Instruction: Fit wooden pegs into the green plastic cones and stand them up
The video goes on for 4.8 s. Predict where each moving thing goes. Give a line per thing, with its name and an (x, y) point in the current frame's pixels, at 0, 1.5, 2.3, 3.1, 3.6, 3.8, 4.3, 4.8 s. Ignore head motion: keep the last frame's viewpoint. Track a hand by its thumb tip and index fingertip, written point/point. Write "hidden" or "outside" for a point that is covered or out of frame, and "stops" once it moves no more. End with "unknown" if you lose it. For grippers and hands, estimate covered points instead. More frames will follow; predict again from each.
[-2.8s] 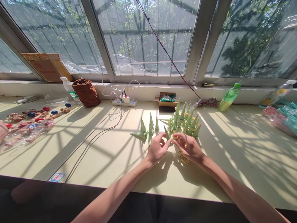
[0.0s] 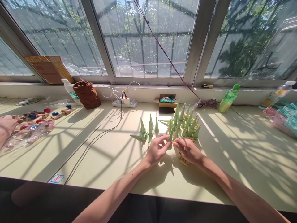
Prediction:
left hand: (172, 142)/(174, 139) (173, 140)/(171, 141) (172, 140)/(171, 140) (172, 141)/(172, 139) (172, 142)/(174, 136) (168, 137)/(166, 131) (171, 139)/(167, 135) (173, 143)/(169, 135)
right hand: (176, 143)/(176, 149) (177, 141)/(177, 147) (175, 142)/(173, 139) (175, 143)/(175, 149) (175, 141)/(178, 149) (176, 140)/(178, 146) (178, 139)/(176, 142) (177, 137)/(181, 146)

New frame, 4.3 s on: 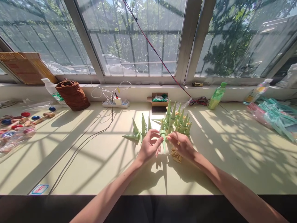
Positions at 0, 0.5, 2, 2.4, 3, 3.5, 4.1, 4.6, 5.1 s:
left hand: (163, 138)/(159, 135) (166, 142)/(161, 134) (165, 141)/(164, 143) (166, 144)/(167, 142) (163, 137)/(161, 143) (165, 142)/(162, 140) (160, 135)/(162, 141) (162, 137)/(162, 149) (168, 146)/(166, 140)
right hand: (170, 138)/(169, 141) (169, 136)/(173, 144) (168, 139)/(171, 145) (168, 139)/(175, 145) (169, 140)/(168, 143) (168, 139)/(170, 146) (170, 137)/(172, 144) (170, 139)/(172, 146) (170, 138)/(176, 146)

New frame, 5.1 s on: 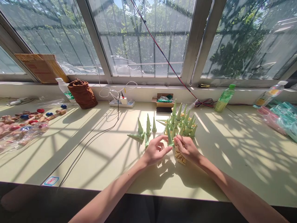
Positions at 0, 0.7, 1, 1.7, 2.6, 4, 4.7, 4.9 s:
left hand: (172, 147)/(171, 141) (166, 137)/(168, 151) (169, 141)/(168, 150) (172, 145)/(168, 142) (166, 135)/(173, 151) (168, 137)/(169, 153) (173, 146)/(168, 146) (172, 145)/(170, 143)

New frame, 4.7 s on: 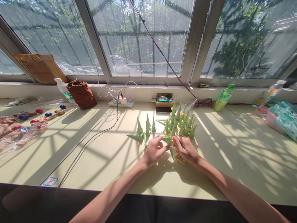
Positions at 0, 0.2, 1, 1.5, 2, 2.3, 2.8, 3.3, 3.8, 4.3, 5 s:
green plastic cone: (169, 141) (169, 140) (167, 141) (167, 142) (166, 144) (165, 144) (165, 144) (166, 145) (166, 145) (165, 145) (164, 147)
small wooden peg: (173, 140) (173, 140) (170, 140) (170, 141) (170, 141) (170, 141) (172, 139) (171, 143) (171, 144) stops
left hand: (173, 146)/(168, 145) (172, 145)/(170, 143) (169, 140)/(168, 133) (170, 141)/(168, 134) (169, 141)/(168, 136) (169, 141)/(169, 136) (169, 141)/(172, 139) (169, 142)/(172, 140) (170, 142)/(173, 141) (169, 144)/(173, 145) (168, 146)/(172, 146)
right hand: (173, 138)/(179, 147) (173, 137)/(177, 147) (171, 139)/(174, 146) (170, 140)/(175, 147) (169, 141)/(174, 148) (170, 141)/(173, 148) (172, 142)/(172, 139) (171, 144)/(172, 145) (170, 145)/(171, 144) (170, 146)/(169, 143) (171, 148)/(168, 150)

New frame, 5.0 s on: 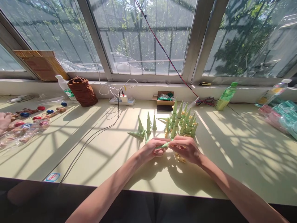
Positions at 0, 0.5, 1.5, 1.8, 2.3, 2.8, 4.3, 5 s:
green plastic cone: (165, 146) (164, 146) (165, 140) (168, 136) (165, 137) stops
small wooden peg: (169, 144) (169, 145) (171, 140) (173, 137) (170, 140) (167, 142) stops
left hand: (168, 145)/(173, 144) (168, 146)/(171, 146) (158, 128)/(169, 133) (169, 139)/(170, 133) (171, 142)/(170, 139) (167, 142)/(167, 143) (168, 141)/(168, 137) (167, 142)/(168, 137)
right hand: (171, 146)/(168, 148) (171, 146)/(169, 150) (173, 139)/(172, 141) (174, 135)/(174, 139) (172, 136)/(171, 140) (176, 135)/(175, 137) (180, 143)/(178, 144) (177, 142)/(179, 145)

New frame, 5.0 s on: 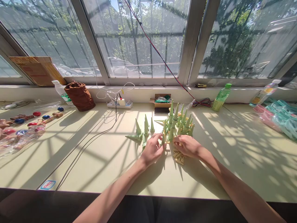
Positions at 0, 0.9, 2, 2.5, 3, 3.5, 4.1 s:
small wooden peg: (165, 145) (166, 145) (164, 138) stops
small wooden peg: (175, 143) (169, 142) stops
left hand: (165, 144)/(166, 139) (165, 144)/(166, 139) (164, 138)/(163, 136) (161, 134)/(161, 135) (164, 136)/(164, 138) stops
right hand: (175, 144)/(177, 147) (172, 141)/(171, 143) (171, 142)/(169, 142) (172, 142)/(170, 144) (173, 138)/(173, 140) (172, 141)/(171, 141) (172, 140)/(170, 142)

